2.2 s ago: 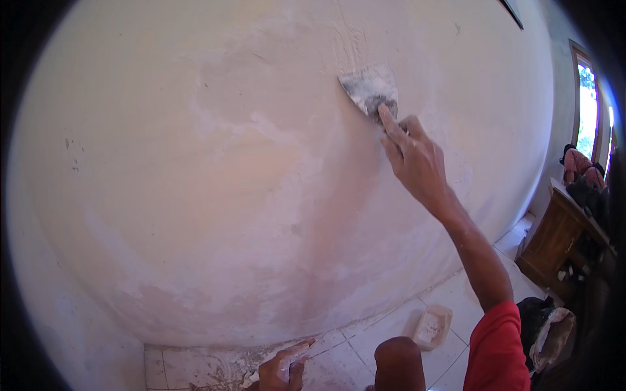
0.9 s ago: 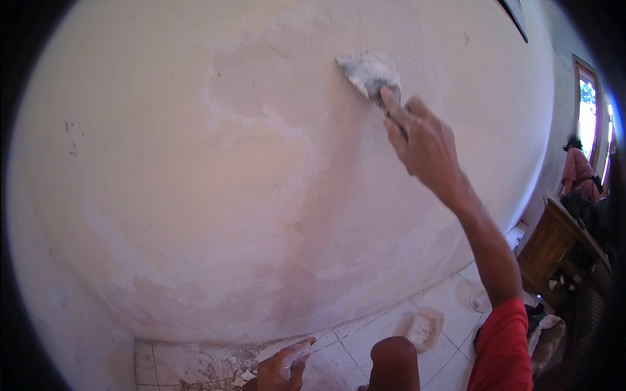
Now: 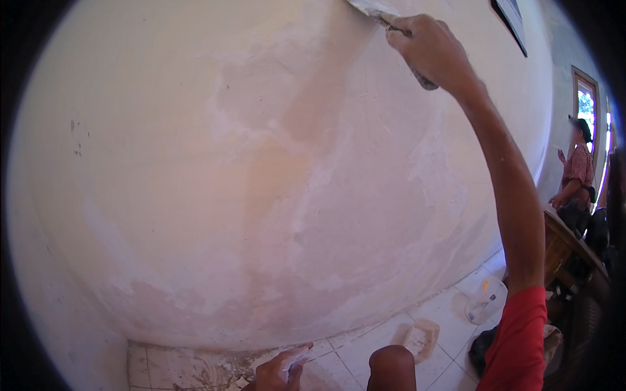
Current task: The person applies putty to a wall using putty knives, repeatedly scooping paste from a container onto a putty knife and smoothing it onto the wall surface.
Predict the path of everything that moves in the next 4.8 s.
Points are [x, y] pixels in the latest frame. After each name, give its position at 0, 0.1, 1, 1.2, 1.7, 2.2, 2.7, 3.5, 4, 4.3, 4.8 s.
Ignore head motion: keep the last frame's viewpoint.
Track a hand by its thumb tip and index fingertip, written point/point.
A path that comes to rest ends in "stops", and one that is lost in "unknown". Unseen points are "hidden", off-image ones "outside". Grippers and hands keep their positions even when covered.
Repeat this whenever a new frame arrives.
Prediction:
putty knife with dark handle: [382, 17] [377, 43] [366, 117] [373, 150] [373, 62] [398, 188] [409, 135] [367, 159] [432, 134] [382, 119] [438, 139]
flat rectangular metal scraper: [297, 361] [295, 362] [299, 363] [296, 361] [290, 361] [292, 361] [288, 358] [283, 359] [289, 356] stops
left hand: [304, 364]/[300, 347] [303, 364]/[298, 347] [300, 367]/[295, 354] [296, 364]/[290, 352] [297, 365]/[290, 349] [293, 364]/[282, 355] [288, 371]/[277, 355] [282, 366]/[274, 356] [289, 363]/[283, 351] stops
right hand: [394, 40]/[396, 35] [396, 65]/[393, 54] [385, 150]/[377, 120] [392, 176]/[384, 145] [397, 89]/[385, 65] [414, 212]/[403, 189] [437, 152]/[412, 136] [368, 196]/[370, 163] [431, 163]/[436, 138] [379, 151]/[385, 121] [436, 168]/[444, 144]

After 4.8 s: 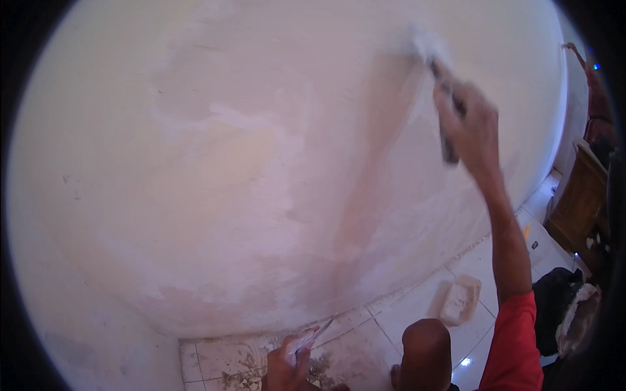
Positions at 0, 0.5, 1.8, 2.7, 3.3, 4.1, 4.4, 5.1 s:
putty knife with dark handle: [432, 61] [377, 94] [381, 244] [363, 271] [429, 106] [445, 64] [387, 103] [387, 148]
flat rectangular metal scraper: [308, 338] [309, 338] [312, 292] [299, 273] [307, 304] [311, 317] stops
left hand: [306, 346]/[304, 333] [308, 344]/[305, 331] [287, 288]/[292, 281] [286, 268]/[281, 266] [291, 305]/[284, 300] [298, 315]/[293, 310] stops
right hand: [439, 97]/[442, 65] [381, 135]/[382, 100] [399, 269]/[384, 244] [410, 280]/[382, 266] [460, 128]/[443, 104] [452, 82]/[452, 55] [396, 141]/[390, 102] [400, 181]/[391, 142]

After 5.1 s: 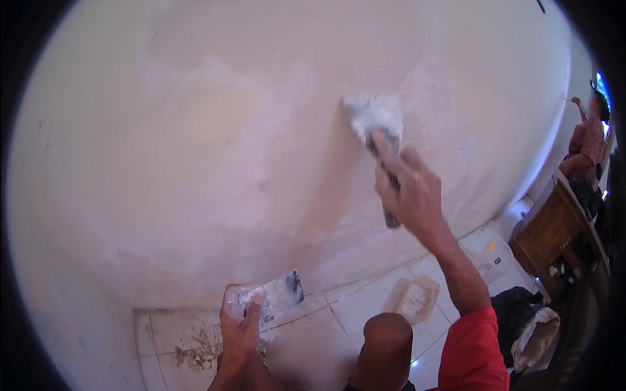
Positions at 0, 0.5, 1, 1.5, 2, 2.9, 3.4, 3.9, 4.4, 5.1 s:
putty knife with dark handle: [379, 135] [400, 124] [350, 120] [430, 68] [361, 181] [386, 72] [345, 241] [353, 263] [356, 138] [347, 112]
flat rectangular metal scraper: [270, 297] [270, 298] [269, 297] [268, 298] [269, 297] [260, 284] [261, 285] [264, 283] [252, 286] [254, 288]
left hand: [258, 297]/[255, 292] [258, 297]/[254, 291] [257, 296]/[254, 291] [257, 299]/[254, 294] [258, 297]/[254, 293] [235, 281]/[235, 274] [237, 281]/[237, 275] [245, 279]/[241, 274] [234, 286]/[231, 281] [237, 287]/[234, 283]
right hand: [385, 171]/[386, 129] [410, 151]/[397, 124] [355, 161]/[355, 122] [419, 96]/[431, 67] [366, 212]/[363, 177] [385, 112]/[391, 72] [360, 265]/[348, 240] [389, 279]/[358, 262] [362, 172]/[356, 143] [345, 151]/[350, 114]

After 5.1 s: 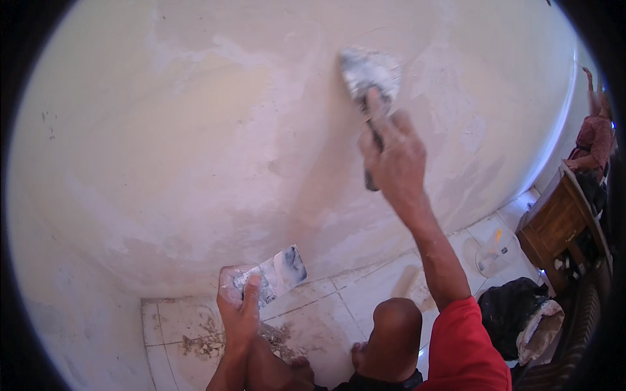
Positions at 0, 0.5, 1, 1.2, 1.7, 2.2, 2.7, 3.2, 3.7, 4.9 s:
putty knife with dark handle: [373, 92] [381, 115] [425, 113] [385, 101] [434, 74] [371, 160] [367, 168] [432, 69] [457, 81] [469, 75]
right hand: [370, 132]/[376, 94] [389, 151]/[384, 119] [409, 149]/[422, 113] [373, 140]/[386, 100] [422, 111]/[431, 78] [383, 186]/[380, 149] [374, 200]/[371, 163] [427, 112]/[435, 72] [463, 117]/[462, 83] [456, 112]/[465, 79]

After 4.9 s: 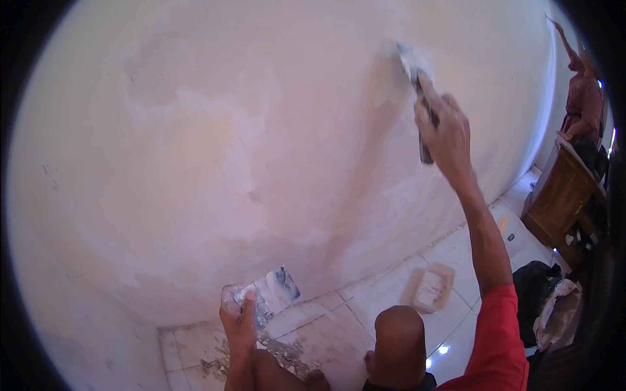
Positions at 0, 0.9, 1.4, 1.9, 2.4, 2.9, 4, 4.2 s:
putty knife with dark handle: [419, 76] [340, 260] [330, 275] [353, 246] [369, 251] [381, 246] [444, 107] [420, 68]
flat rectangular metal scraper: [268, 295] [286, 284] [276, 285] [276, 289] [315, 264] [307, 274] [286, 299] [290, 297]
left hand: [250, 290]/[247, 288] [263, 276]/[267, 272] [263, 278]/[265, 276] [255, 288]/[253, 285] [286, 258]/[296, 254] [284, 268]/[283, 266] [265, 297]/[266, 296] [266, 294]/[268, 294]
right hand: [414, 116]/[415, 82] [369, 260]/[348, 256] [375, 277]/[344, 272] [395, 252]/[366, 244] [389, 259]/[376, 248] [425, 247]/[402, 239] [449, 131]/[445, 105] [421, 100]/[423, 71]

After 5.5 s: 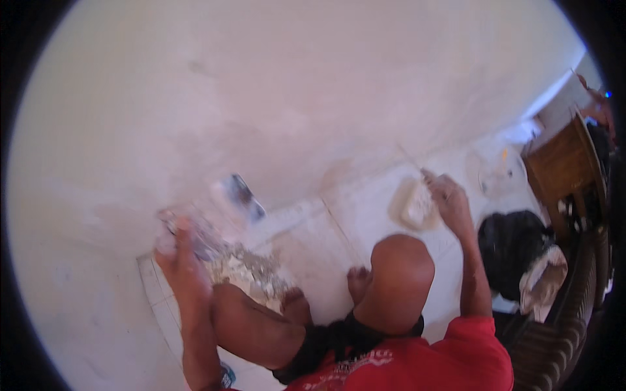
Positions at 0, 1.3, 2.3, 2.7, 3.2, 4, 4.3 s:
putty knife with dark handle: [423, 171] [406, 205] [413, 199] [416, 192] [440, 175] [485, 168] [392, 246]
flat rectangular metal scraper: [219, 215] [367, 244] [348, 230] [375, 192] [380, 179] [285, 148] [220, 163]
left hand: [185, 219]/[188, 212] [373, 237]/[371, 228] [351, 222]/[347, 216] [370, 183]/[368, 178] [367, 180]/[358, 172] [259, 198]/[243, 184] [197, 207]/[173, 212]
right hand: [432, 188]/[425, 172] [414, 205]/[418, 211] [424, 206]/[421, 210] [432, 205]/[428, 191] [442, 193]/[437, 186] [506, 204]/[491, 191] [446, 289]/[413, 273]

